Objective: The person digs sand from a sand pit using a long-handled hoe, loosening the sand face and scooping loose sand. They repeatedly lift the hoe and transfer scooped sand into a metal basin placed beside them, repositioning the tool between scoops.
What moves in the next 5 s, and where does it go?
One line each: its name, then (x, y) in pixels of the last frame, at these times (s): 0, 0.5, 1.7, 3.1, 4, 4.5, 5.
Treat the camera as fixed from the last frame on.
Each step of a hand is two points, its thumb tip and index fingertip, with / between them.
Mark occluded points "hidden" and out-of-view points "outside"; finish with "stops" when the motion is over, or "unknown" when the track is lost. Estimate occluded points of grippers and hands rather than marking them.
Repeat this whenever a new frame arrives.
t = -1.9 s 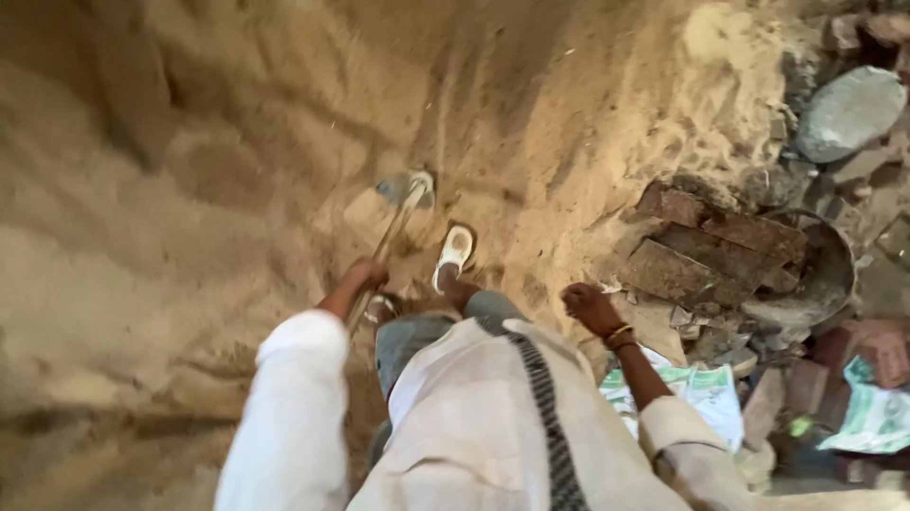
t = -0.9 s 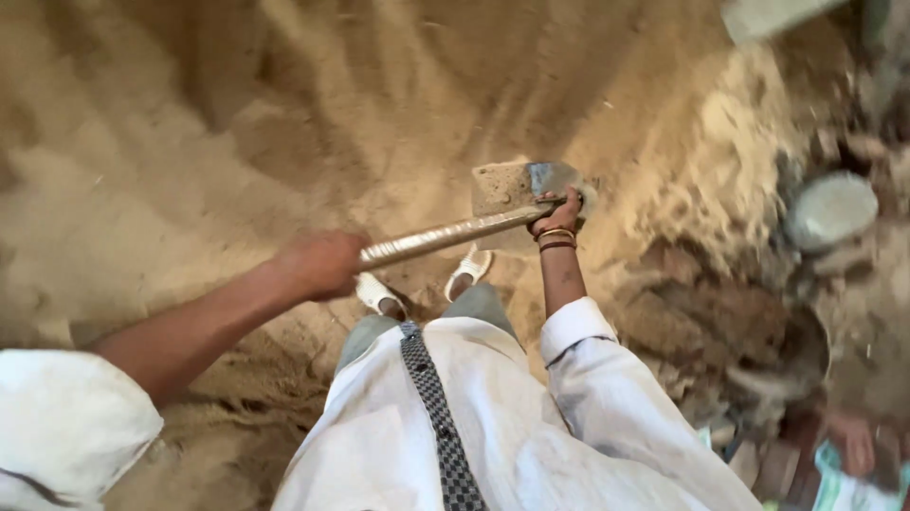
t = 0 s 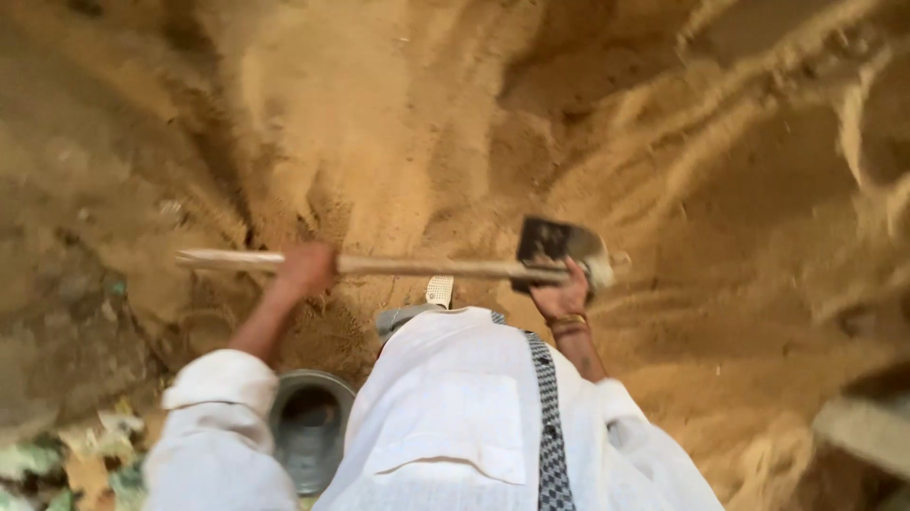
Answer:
long-handled hoe: (419, 267) (520, 363) (708, 360) (503, 332) (596, 396) (527, 272) (360, 228)
left hand: (334, 270)/(330, 270) (485, 323)/(486, 313) (608, 381)/(610, 361) (477, 355)/(470, 355) (551, 415)/(537, 402) (373, 241)/(401, 210) (207, 259)/(216, 244)
right hand: (572, 258)/(555, 255) outside/(634, 504) (655, 422)/(650, 412) (565, 455)/(560, 449) (645, 404)/(619, 394) (621, 280)/(604, 280) (502, 200)/(490, 201)

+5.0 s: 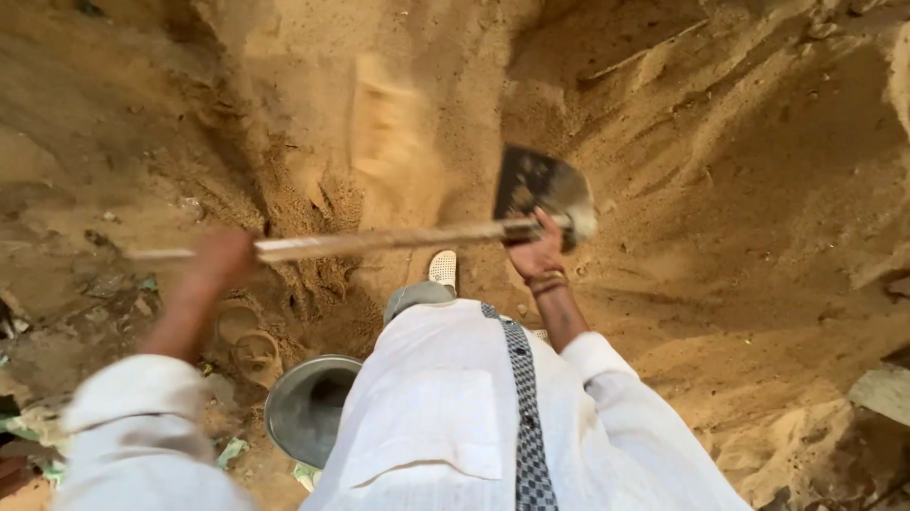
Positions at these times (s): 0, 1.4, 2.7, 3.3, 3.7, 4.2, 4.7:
long-handled hoe: (398, 238) (803, 437) (587, 324) (557, 299) (544, 284) (582, 332) (653, 359)
left hand: (259, 272)/(265, 256) (594, 397)/(593, 372) (541, 361)/(542, 368) (514, 325)/(506, 325) (510, 308)/(507, 307) (564, 350)/(560, 350) (608, 359)/(615, 345)
right hand: (539, 208)/(527, 207) outside (585, 361)/(592, 353) (578, 423)/(581, 422) (583, 468)/(583, 462) (611, 391)/(594, 382) (752, 386)/(729, 372)

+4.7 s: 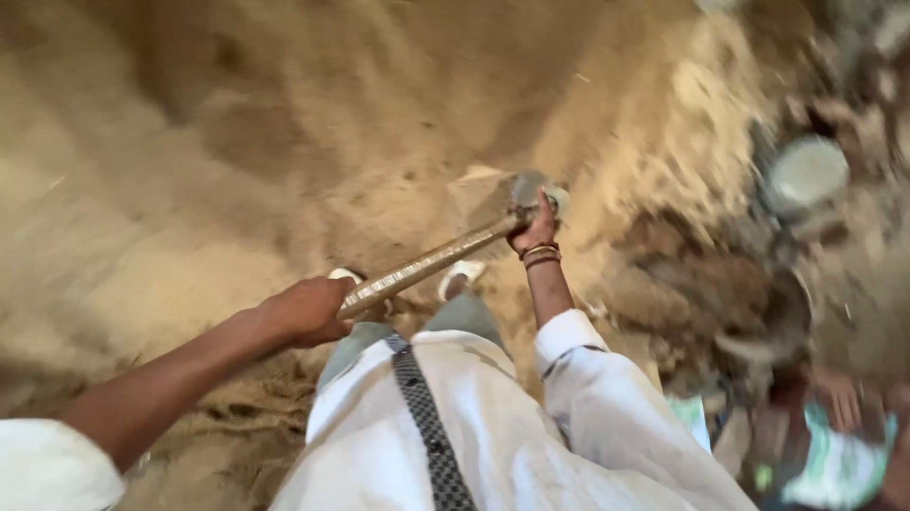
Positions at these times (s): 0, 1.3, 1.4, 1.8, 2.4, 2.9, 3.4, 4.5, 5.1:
long-handled hoe: (434, 261) (373, 347) (393, 343) (453, 321) (485, 167) (409, 305) (403, 308) (411, 331) (26, 422)
left hand: (345, 325)/(355, 303) (278, 399)/(272, 390) (298, 390)/(292, 386) (339, 423)/(333, 412) (450, 290)/(436, 277) (416, 392)/(407, 397) (414, 360)/(411, 368) (370, 389)/(371, 386) outside
right hand: (545, 185)/(527, 192) (520, 263)/(516, 273) (534, 268)/(532, 274) (541, 236)/(545, 241) (438, 246)/(437, 258) (399, 358)/(394, 367) (423, 347)/(415, 346) (522, 222)/(492, 229) (175, 259)/(187, 272)

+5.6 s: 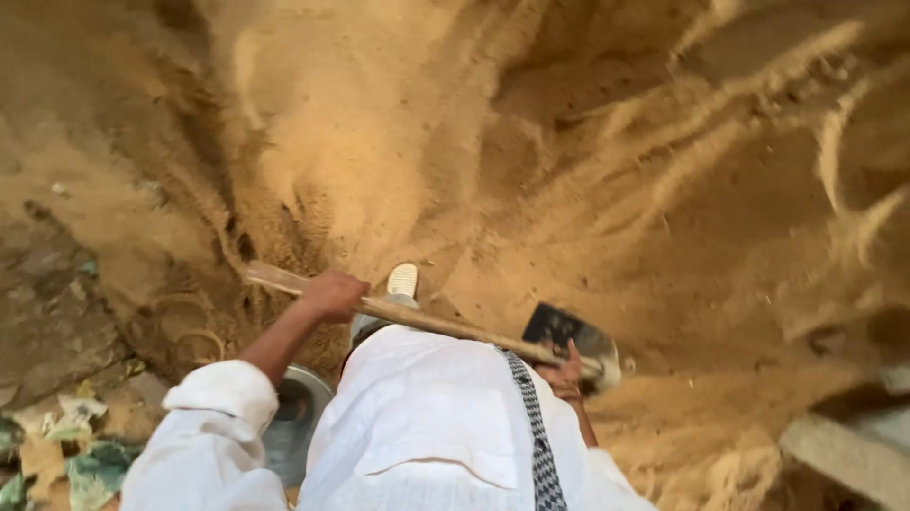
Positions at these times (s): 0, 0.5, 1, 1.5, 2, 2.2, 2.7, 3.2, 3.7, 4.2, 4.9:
long-handled hoe: (441, 325) (500, 410) (669, 498) (640, 433) (511, 386) (520, 392) (583, 407) (608, 452) (396, 193) (440, 287) (407, 345)
left hand: (350, 303)/(358, 298) (470, 383)/(472, 379) (527, 447)/(521, 425) (544, 460)/(536, 448) (442, 442)/(436, 444) (463, 440)/(457, 447) (558, 441)/(553, 445) (573, 503)/(548, 489) (137, 149)/(127, 143) (287, 288)/(286, 291) (335, 346)/(331, 343)
right hand: (570, 338)/(557, 346) (615, 477)/(591, 469) outside (558, 430)/(568, 433) (450, 402)/(441, 401) (472, 404)/(462, 413) (583, 407)/(566, 403) (727, 486)/(707, 446) (589, 202)/(567, 214) (594, 268)/(574, 275) (572, 318)/(549, 331)

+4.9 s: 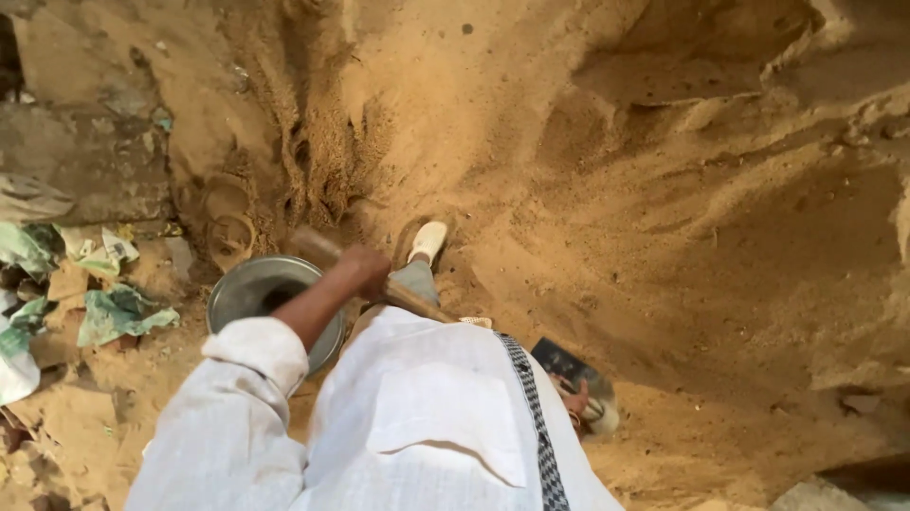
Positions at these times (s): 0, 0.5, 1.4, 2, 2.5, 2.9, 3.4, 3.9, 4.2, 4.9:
long-handled hoe: (434, 312) (382, 265) (336, 187) (386, 83) outside (382, 129) (329, 183) (324, 164) (347, 124) (378, 132)
left hand: (371, 293)/(368, 289) (317, 267)/(319, 254) (244, 208)/(247, 209) (274, 219)/(271, 216) (364, 67)/(356, 51) (411, 210)/(407, 213) (355, 235)/(356, 249) (343, 211)/(353, 225) (381, 186)/(385, 198) (403, 128)/(401, 137)
right hand: (594, 343)/(567, 346) (569, 283)/(550, 293) (499, 140)/(488, 160) outside outside/(349, 3) (396, 187)/(398, 201) (364, 230)/(366, 245) (328, 230)/(335, 238) (341, 178)/(344, 173) (383, 221)/(408, 196)

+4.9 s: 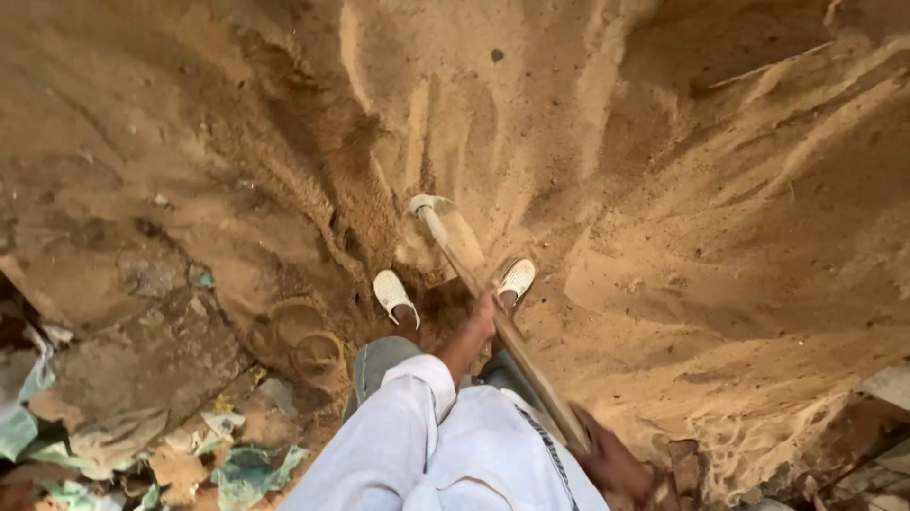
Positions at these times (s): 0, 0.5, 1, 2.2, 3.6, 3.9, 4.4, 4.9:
long-handled hoe: (491, 309) (453, 146) (425, 156) (514, 296) (527, 304) (531, 296) (502, 276) (488, 302)
gray metal basin: hidden hidden hidden hidden (493, 442) (481, 452) (561, 472) outside
left hand: (497, 277)/(498, 287) (469, 124)/(467, 139) (469, 249)/(450, 244) (490, 346)/(492, 342) (526, 345)/(500, 313) (520, 334)/(510, 331) (489, 312)/(488, 317) (467, 337)/(464, 345)
right hand: (564, 443)/(571, 400) (502, 300)/(518, 261) (460, 284)/(458, 279) (523, 399)/(521, 378) (478, 410)/(480, 402) (464, 477)/(463, 473) (541, 494)/(532, 501) outside

